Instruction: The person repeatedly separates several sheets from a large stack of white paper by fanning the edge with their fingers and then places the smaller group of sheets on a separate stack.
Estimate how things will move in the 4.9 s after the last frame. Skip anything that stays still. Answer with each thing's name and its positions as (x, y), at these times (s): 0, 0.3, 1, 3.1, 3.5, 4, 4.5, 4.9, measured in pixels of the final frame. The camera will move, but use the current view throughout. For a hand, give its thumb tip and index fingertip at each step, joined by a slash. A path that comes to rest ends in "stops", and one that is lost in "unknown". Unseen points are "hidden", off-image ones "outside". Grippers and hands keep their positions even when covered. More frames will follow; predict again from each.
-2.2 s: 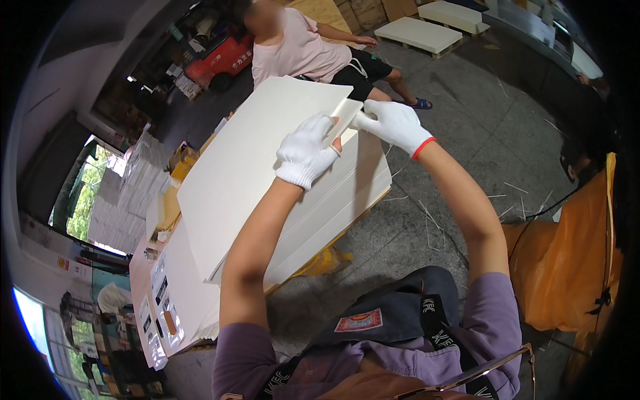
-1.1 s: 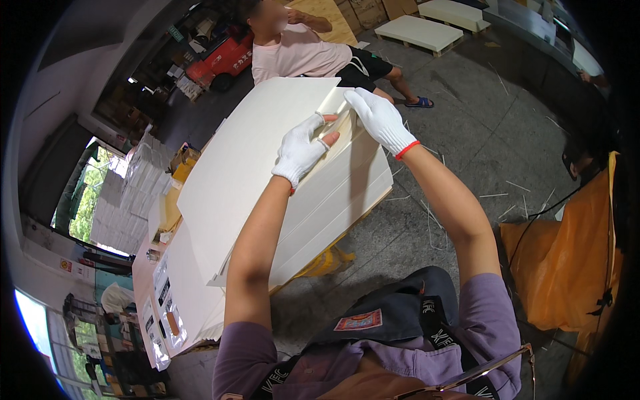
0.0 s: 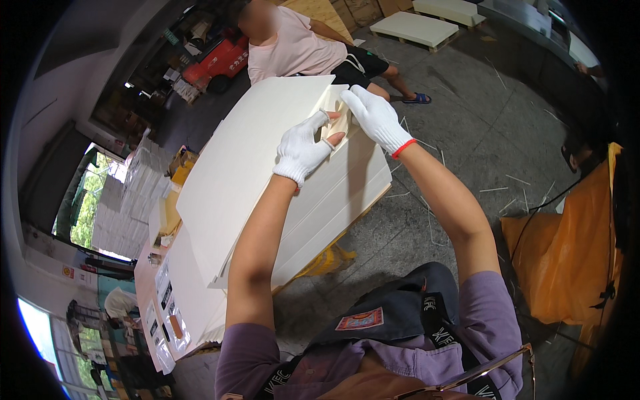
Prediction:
bundle of white paper sheets: (245, 160) (245, 160) (247, 158) (136, 293) (188, 285) (184, 282) (189, 283) (189, 283)
left hand: (338, 132)/(335, 116) (334, 129)/(334, 114) (337, 130)/(340, 110) (170, 342)/(169, 324) (207, 319)/(208, 313) (209, 322)/(210, 317) (304, 308)/(309, 300) (308, 138)/(311, 124)
right hand: (345, 94)/(346, 94) (346, 94)/(346, 93) (345, 93)/(351, 98) (191, 307)/(182, 289) (216, 287)/(224, 284) (233, 302)/(235, 303) (383, 163)/(384, 173) (351, 119)/(376, 115)

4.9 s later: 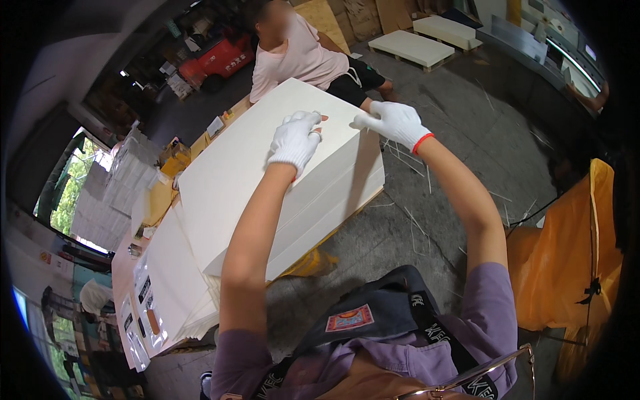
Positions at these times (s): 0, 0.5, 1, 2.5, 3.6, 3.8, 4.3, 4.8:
left hand: (317, 133)/(320, 121) (328, 131)/(333, 117) (342, 133)/(338, 114) (345, 131)/(339, 118) (344, 136)/(347, 115) (341, 131)/(338, 116) (335, 134)/(338, 117) (340, 130)/(338, 113)
right hand: (358, 120)/(379, 120) (344, 91)/(352, 105) (354, 94)/(353, 101) (354, 96)/(358, 103) (364, 116)/(378, 121) (358, 122)/(373, 119) (353, 97)/(353, 107) (358, 99)/(356, 102)

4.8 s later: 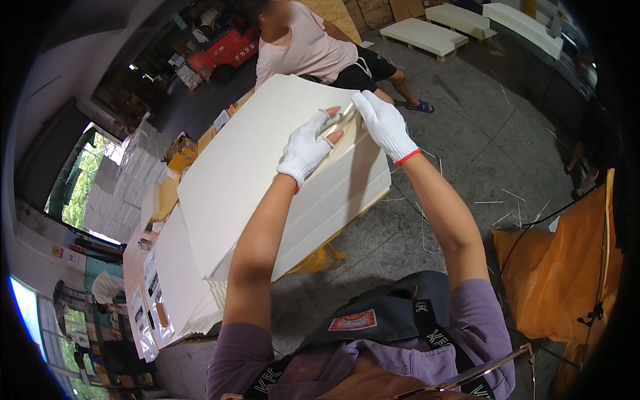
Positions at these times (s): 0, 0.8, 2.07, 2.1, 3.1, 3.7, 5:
left hand: (338, 133)/(336, 112) (337, 129)/(332, 101) (339, 132)/(344, 121) (339, 132)/(344, 120) (344, 144)/(353, 118) (337, 127)/(334, 116) (342, 138)/(342, 122)
right hand: (357, 98)/(356, 100) (356, 99)/(356, 98) (358, 100)/(361, 104) (358, 100)/(361, 104) (374, 103)/(383, 110) (351, 111)/(359, 107) (358, 101)/(356, 100)

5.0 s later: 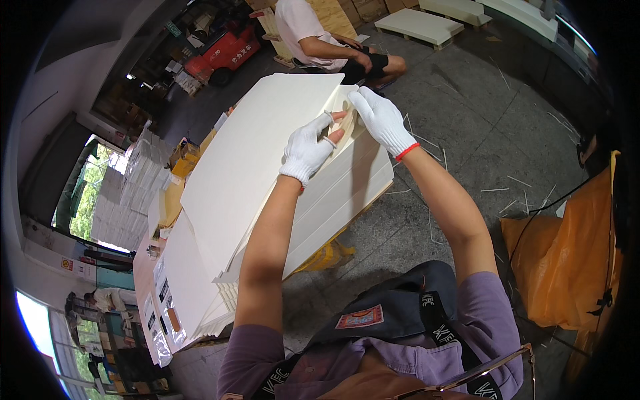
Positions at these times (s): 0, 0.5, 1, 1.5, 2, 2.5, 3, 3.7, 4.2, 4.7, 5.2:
bundle of white paper sheets: (248, 158) (250, 158) (250, 157) (249, 158) (252, 156) (253, 155) (236, 172) (271, 220) (215, 261) (136, 281) (179, 277)
left hand: (340, 133)/(338, 117) (345, 135)/(343, 116) (335, 132)/(342, 111) (339, 135)/(345, 119) (347, 141)/(346, 118) (342, 138)/(348, 116) (308, 184)/(306, 174) (228, 269)/(255, 253) (201, 314)/(200, 304) (170, 327)/(171, 315) (203, 309)/(205, 306)
right hand: (353, 95)/(352, 94) (354, 96)/(351, 95) (353, 103)/(366, 105) (353, 102)/(361, 109) (353, 101)/(361, 111) (356, 98)/(365, 107) (295, 145)/(292, 150) (390, 191)/(387, 187) (339, 192)/(333, 173) (186, 305)/(188, 291) (212, 287)/(218, 279)

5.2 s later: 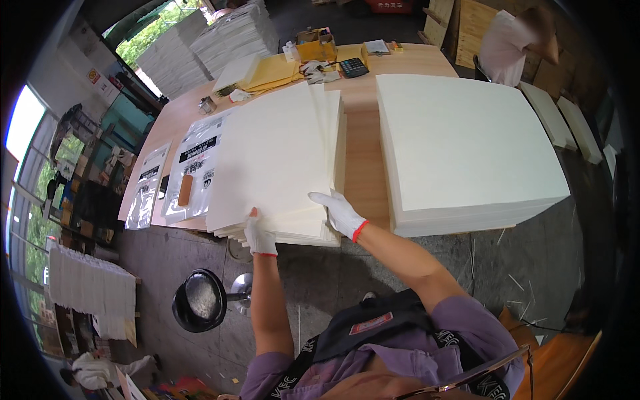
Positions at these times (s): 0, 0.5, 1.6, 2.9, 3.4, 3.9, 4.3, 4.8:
bundle of white paper sheets: (272, 155) (285, 160) stops
bundle of white paper sheets: (465, 138) (465, 138) (463, 123) (471, 129) stops
left hand: (253, 207)/(257, 204) (256, 252)/(243, 240) (529, 164)/(533, 157) (545, 176)/(544, 159) (543, 179)/(542, 163) (543, 170)/(547, 159) (543, 182)/(544, 165) (544, 179)/(548, 165)
right hand: (310, 195)/(310, 188) (412, 257)/(406, 261) (558, 155)/(553, 162) (564, 160)/(554, 161) stops

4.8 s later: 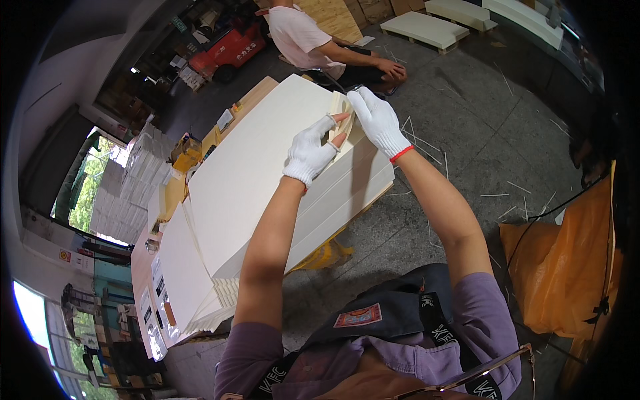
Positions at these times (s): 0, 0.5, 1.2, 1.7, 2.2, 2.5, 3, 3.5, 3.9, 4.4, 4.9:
left hand: (343, 138)/(344, 117) (334, 136)/(330, 102) (338, 137)/(335, 108) (332, 132)/(339, 122) (344, 137)/(340, 120) (343, 136)/(340, 118) (344, 137)/(344, 118) (340, 133)/(346, 118) (344, 136)/(348, 117) (347, 139)/(350, 121) (339, 137)/(342, 113)
right hand: (351, 96)/(358, 102) (351, 101)/(361, 108) (357, 112)/(376, 116) (349, 102)/(350, 100) (356, 99)/(353, 97) (354, 101)/(353, 98) (354, 102)/(353, 100) (356, 103)/(359, 107) (356, 102)/(359, 105) (357, 102)/(360, 109) (365, 94)/(366, 95)

